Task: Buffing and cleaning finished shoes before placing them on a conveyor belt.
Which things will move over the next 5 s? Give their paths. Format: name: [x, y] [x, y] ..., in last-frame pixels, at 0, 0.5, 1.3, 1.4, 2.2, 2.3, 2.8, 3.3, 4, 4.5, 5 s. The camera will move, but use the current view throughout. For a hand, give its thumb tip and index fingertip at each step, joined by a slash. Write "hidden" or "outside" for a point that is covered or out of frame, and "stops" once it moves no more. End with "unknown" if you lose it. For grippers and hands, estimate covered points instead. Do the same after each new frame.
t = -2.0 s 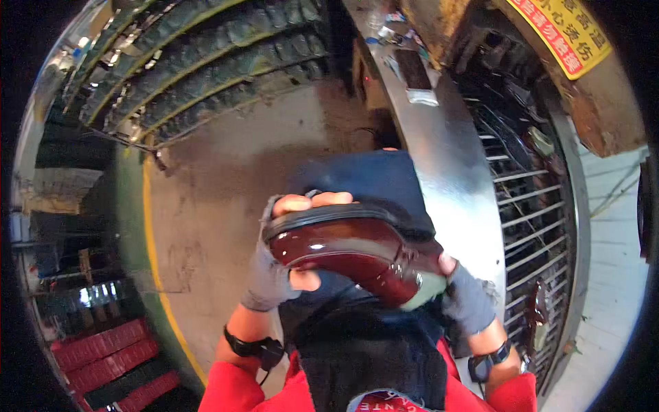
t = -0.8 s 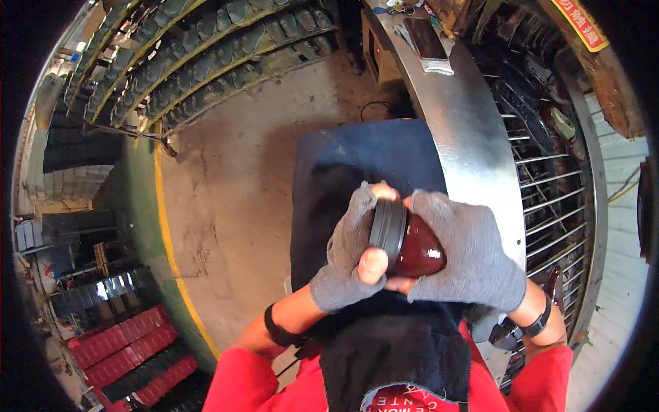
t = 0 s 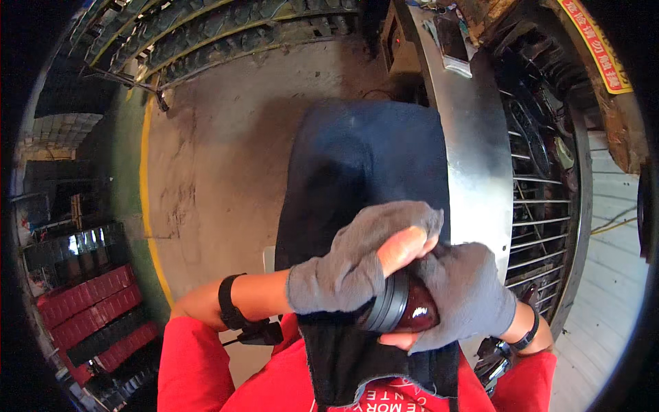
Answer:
glossy burgundy loafer: [406, 305] [379, 302] [377, 209] [379, 210] [412, 211] [428, 217] [416, 235] [414, 223] [545, 258] hidden hidden
black rubber sole: [531, 142] [531, 142] [531, 142] [531, 142] [531, 142] [531, 142] [531, 142] [531, 142] [531, 142] [534, 191] [415, 181]
left hand: [415, 223]/[419, 245] [379, 147]/[384, 139] [311, 147]/[384, 156] [311, 149]/[384, 155] [390, 212]/[356, 139] [412, 190]/[413, 123] [438, 106]/[440, 139] [412, 191]/[401, 131] [391, 184]/[394, 190] [404, 194]/[411, 190] [418, 189]/[425, 200]
right hand: [394, 337]/[412, 255] [380, 371]/[371, 260] [405, 243]/[421, 192] [407, 240]/[429, 168] [423, 236]/[418, 167] [451, 214]/[399, 183] [461, 210]/[399, 211] [425, 242]/[407, 223] [529, 262]/[546, 251] [539, 187]/[535, 201] [558, 171]/[549, 171]

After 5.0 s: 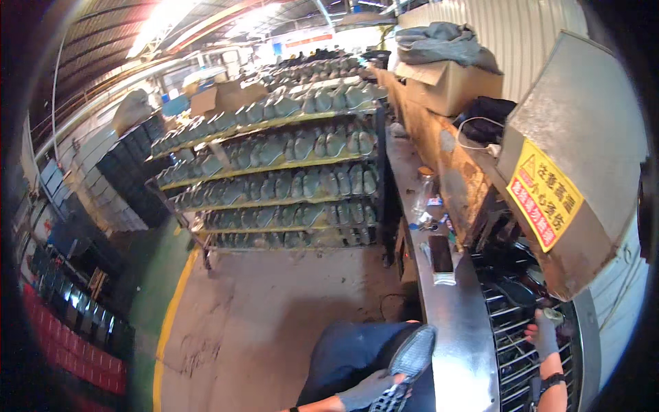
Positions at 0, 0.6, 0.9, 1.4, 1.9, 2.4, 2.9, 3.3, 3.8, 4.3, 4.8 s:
glossy burgundy loafer: [551, 314] [545, 333] [501, 372] [390, 387] [431, 381] [384, 380] [382, 378] [382, 386] [379, 384] [413, 381] [399, 374]
black rubber sole: [405, 369] [392, 371] [392, 368] [366, 410] [383, 378] [368, 370] [377, 354] [364, 371] [376, 361] [407, 366] [393, 378]
left hand: [407, 374]/[415, 380] [389, 382]/[392, 387] [385, 365]/[384, 343] [373, 351]/[408, 332] [407, 341]/[410, 328] [372, 325]/[404, 322] [386, 370]/[406, 333] [386, 403]/[395, 350] [345, 409]/[351, 348] [409, 369]/[411, 348] [388, 377]/[396, 363]
right hand: [542, 312]/[537, 315] [549, 337]/[545, 332] [521, 392]/[494, 384] [429, 391]/[401, 391] [466, 375]/[427, 380] [418, 375]/[391, 378] [419, 380]/[393, 381] [412, 391]/[379, 397] [444, 390]/[418, 392] [417, 398]/[423, 360] [391, 403]/[408, 367]

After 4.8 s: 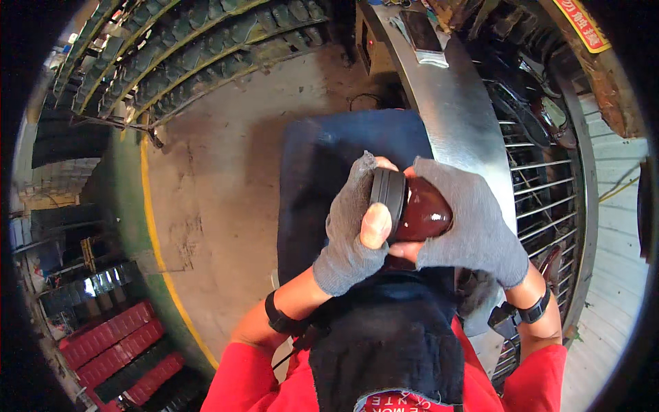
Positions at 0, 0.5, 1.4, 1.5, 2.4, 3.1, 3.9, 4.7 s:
glossy burgundy loafer: [417, 211] [412, 300] [398, 170] [385, 180] [372, 245] [383, 264] [387, 229] [545, 236]
black rubber sole: [387, 201] [385, 297] hidden hidden hidden hidden hidden hidden
left hand: [385, 210]/[391, 177] [396, 237]/[398, 260] [350, 162]/[364, 156] [345, 127]/[390, 143] [293, 212]/[356, 178] [317, 75]/[412, 110] [351, 127]/[368, 99] [369, 190]/[380, 189]
right hand: [398, 256]/[413, 184] [401, 344]/[421, 262] [352, 392]/[353, 293] [333, 360]/[351, 300] [367, 269]/[407, 169] [433, 192]/[378, 192] [418, 262]/[397, 223] [538, 243]/[546, 229]

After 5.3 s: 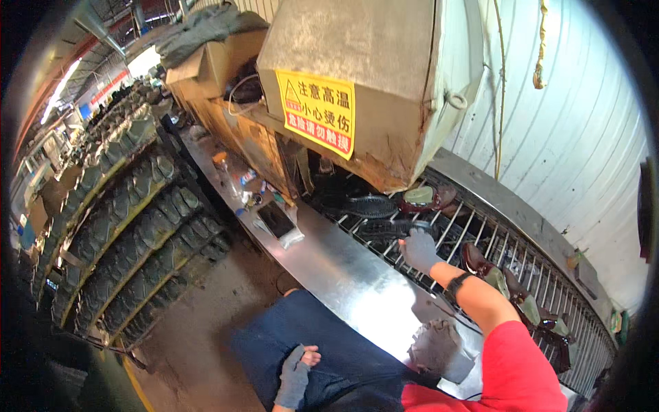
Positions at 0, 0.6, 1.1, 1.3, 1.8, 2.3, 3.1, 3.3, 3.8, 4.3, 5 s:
glossy burgundy loafer: [424, 198] [424, 198] [434, 227] [430, 230] [415, 267] [301, 363] [314, 354] [300, 359] [298, 365] [284, 380] [318, 347]
black rubber sole: [394, 229] [317, 337] [308, 343] [307, 341] [308, 351] [308, 351] [269, 353] [272, 357] [273, 342] [267, 351] [308, 347]
left hand: [309, 351]/[315, 348] [315, 350]/[321, 345] [315, 359]/[316, 352] [315, 357]/[316, 347] [287, 354]/[283, 344] [255, 330]/[270, 307] [232, 320]/[256, 296] [235, 321]/[264, 297] [263, 354]/[268, 307] [286, 388]/[251, 340] [296, 346]/[286, 317]
right hand: [400, 243]/[410, 241] [379, 226]/[373, 199] [440, 230]/[427, 220] [444, 255]/[434, 242] [428, 266]/[416, 269] [335, 346]/[320, 348] [335, 328]/[317, 344] [332, 331]/[312, 343] [332, 336]/[313, 347] [318, 358]/[308, 363] [334, 348]/[319, 315]

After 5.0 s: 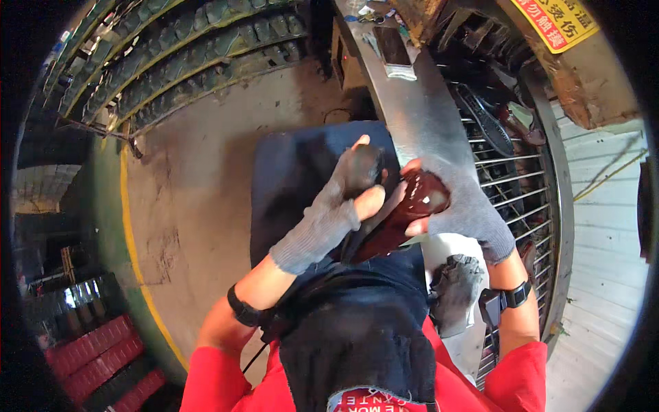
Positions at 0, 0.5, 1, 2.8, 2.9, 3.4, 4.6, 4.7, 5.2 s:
glossy burgundy loafer: [407, 211] [388, 209] [384, 279] [317, 233] [319, 232] [330, 245] [387, 245] [385, 248] [376, 223]
black rubber sole: [371, 201] [357, 198] [353, 279] hidden hidden hidden hidden hidden hidden
left hand: [374, 191]/[366, 148] [354, 193]/[363, 175] [357, 267]/[365, 240] [254, 188]/[333, 183] [260, 188]/[344, 183] [280, 237]/[320, 193] [356, 111]/[370, 162] [347, 130]/[364, 154] [358, 163]/[335, 108]
right hand: [415, 225]/[412, 171] [373, 244]/[383, 180] [372, 321]/[385, 233] [369, 245]/[390, 175] [360, 252]/[387, 173] [340, 256]/[360, 152] [424, 205]/[350, 231] [429, 232]/[362, 232] [390, 217]/[370, 207]

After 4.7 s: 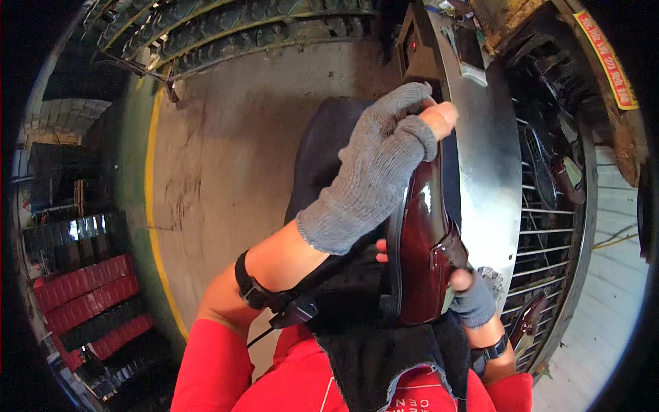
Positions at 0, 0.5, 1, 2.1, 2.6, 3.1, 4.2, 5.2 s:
glossy burgundy loafer: [424, 242] [421, 214] [403, 155] [544, 294] hidden hidden hidden hidden
glossy burgundy loafer: [569, 177] [569, 177] [569, 177] [569, 177] [569, 177] [565, 186] [420, 215] [420, 202]
black rubber sole: [541, 170] [541, 170] [541, 170] [543, 175] [482, 175] [415, 180] [372, 240] [384, 165]
left hand: [443, 110]/[445, 140] [434, 148]/[422, 86] [386, 169]/[389, 153] [401, 169]/[409, 173] [468, 210]/[466, 195] [398, 196]/[401, 201] [365, 103]/[431, 103] [392, 75]/[435, 86]
right hand: [481, 235]/[407, 221] [446, 211]/[422, 197] [427, 160]/[401, 155] [524, 191]/[530, 191] [545, 161]/[529, 158] [545, 189]/[553, 178] [459, 230]/[423, 213] [460, 193]/[413, 186]

